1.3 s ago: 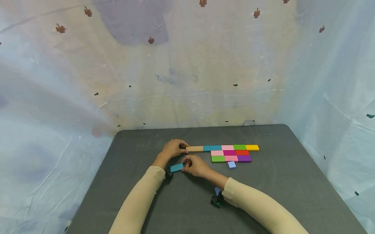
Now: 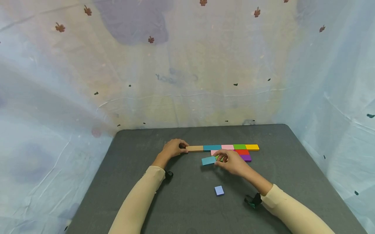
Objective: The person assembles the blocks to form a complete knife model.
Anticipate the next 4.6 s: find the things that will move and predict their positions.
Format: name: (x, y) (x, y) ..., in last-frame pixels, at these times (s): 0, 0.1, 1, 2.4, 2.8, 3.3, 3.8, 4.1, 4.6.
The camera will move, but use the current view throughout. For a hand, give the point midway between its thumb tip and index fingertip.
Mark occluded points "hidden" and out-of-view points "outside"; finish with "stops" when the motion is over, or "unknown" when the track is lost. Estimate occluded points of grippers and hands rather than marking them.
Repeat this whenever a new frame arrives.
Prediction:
teal rectangular block: (209, 161) (213, 160) (241, 161) (233, 164) stops
small light blue square block: (231, 165) (231, 165) (231, 165) (223, 164) stops
right hand: (212, 162) (217, 161) (245, 162) (237, 166) (236, 165) (236, 166) (236, 165) (234, 163) (228, 163)

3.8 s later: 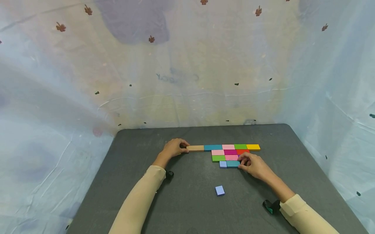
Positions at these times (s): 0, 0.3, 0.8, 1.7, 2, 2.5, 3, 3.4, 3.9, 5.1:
small light blue square block: (223, 164) (223, 164) (223, 164) (223, 164) (223, 164) (223, 164) (223, 164) (223, 164) (222, 165) (224, 174)
left hand: (187, 149) (187, 149) (187, 149) (184, 150) (178, 151) (171, 155) stops
right hand: (237, 165) (235, 163) (228, 162) (227, 164) (227, 163) (225, 165) (224, 166) (224, 166) (223, 167) (225, 176)

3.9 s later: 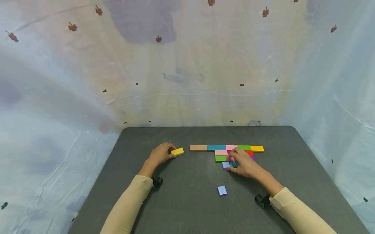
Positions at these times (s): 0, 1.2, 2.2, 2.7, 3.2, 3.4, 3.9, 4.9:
yellow rectangular block: (178, 151) (178, 152) (194, 158) (205, 162) (212, 166) (215, 166) (220, 165) (224, 164)
small light blue square block: (226, 165) (228, 174) (232, 177) stops
left hand: (174, 155) (174, 155) (190, 160) (201, 165) (207, 168) (210, 168) (214, 167) (217, 167)
right hand: (226, 167) (228, 176) (236, 166) (237, 160) stops

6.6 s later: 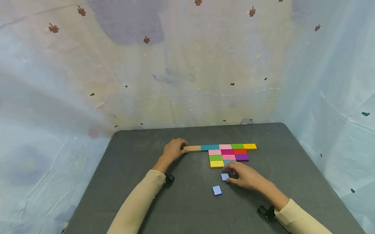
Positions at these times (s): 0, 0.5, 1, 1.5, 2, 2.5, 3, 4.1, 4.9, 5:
small light blue square block: (225, 177) (226, 177) (234, 171) (247, 159) (252, 152) stops
right hand: (223, 177) (225, 179) (233, 173) (247, 161) (251, 154) (249, 153) (248, 152) (231, 171) (215, 190) (215, 191)

